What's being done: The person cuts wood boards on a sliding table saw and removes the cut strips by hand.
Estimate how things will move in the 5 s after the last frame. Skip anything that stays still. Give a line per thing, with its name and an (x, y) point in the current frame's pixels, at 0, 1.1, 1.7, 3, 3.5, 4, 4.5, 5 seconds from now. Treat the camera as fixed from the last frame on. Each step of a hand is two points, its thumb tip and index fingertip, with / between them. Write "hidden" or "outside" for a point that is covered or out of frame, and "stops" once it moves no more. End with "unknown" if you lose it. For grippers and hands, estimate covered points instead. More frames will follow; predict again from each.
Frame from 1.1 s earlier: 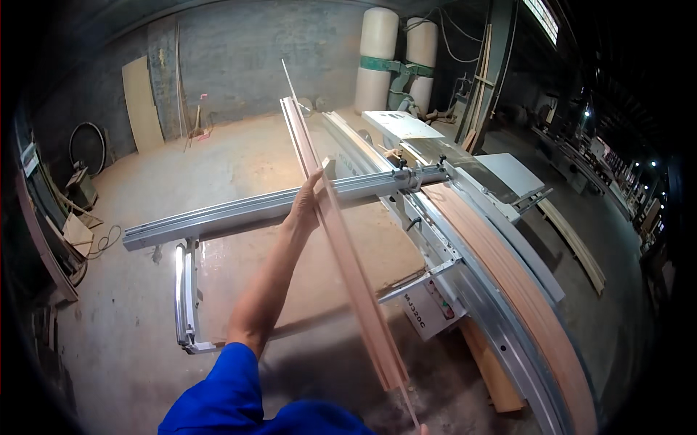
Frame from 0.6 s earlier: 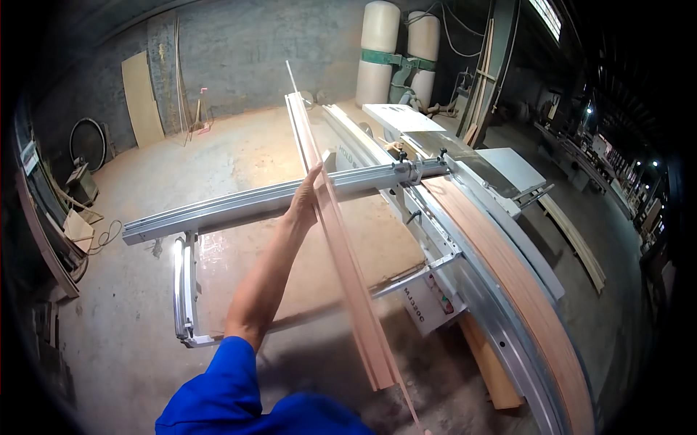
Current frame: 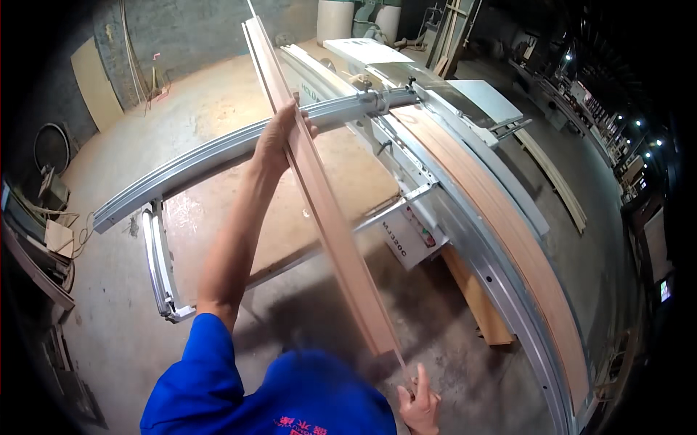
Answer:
bundle of short wood strips: (316, 187) (314, 176) (300, 181) (294, 188) (301, 178) (304, 176) (291, 166) (241, 184)
long thin wood strip: (315, 179) (295, 171) (290, 176) (285, 182) (290, 177) (296, 176) (287, 171) (242, 191)
left hand: (292, 101)/(300, 100) (277, 103)/(299, 108) (256, 108)/(282, 112) (239, 99)/(276, 108) (249, 87)/(277, 89) (256, 83)/(284, 89) (239, 71)/(268, 73) (194, 127)/(221, 125)
right hand: (405, 391)/(416, 371) (417, 390)/(422, 381) (428, 399)/(427, 379) (421, 403)/(419, 387) (414, 398)/(409, 382) (401, 390)/(405, 378) (396, 388)/(406, 378) (398, 398)/(401, 387)

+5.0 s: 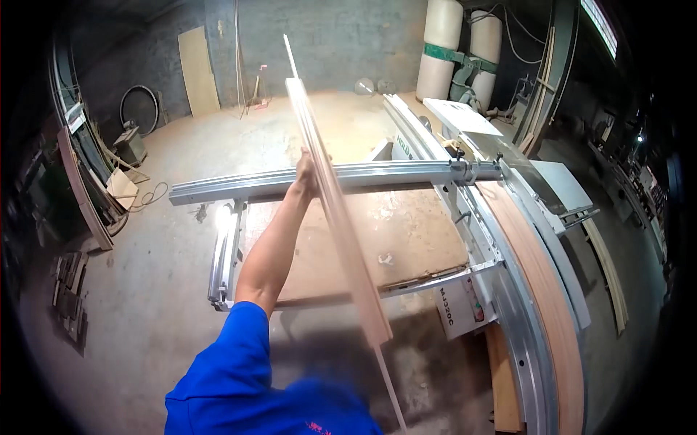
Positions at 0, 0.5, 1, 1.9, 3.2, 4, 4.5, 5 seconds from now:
bundle of short wood strips: (335, 211) (303, 221) (358, 238) stops
long thin wood strip: (335, 217) (396, 211) (348, 225) hidden hidden hidden hidden hidden
long wide reddish wood board: (541, 281) (541, 281) (541, 281) (541, 281) (541, 281) (568, 255) (573, 260) (574, 256)
left hand: (302, 147)/(327, 154) (318, 217)/(317, 202) (348, 254)/(361, 250) unknown
right hand: outside (424, 428)/(430, 425) (391, 388)/(397, 383) unknown

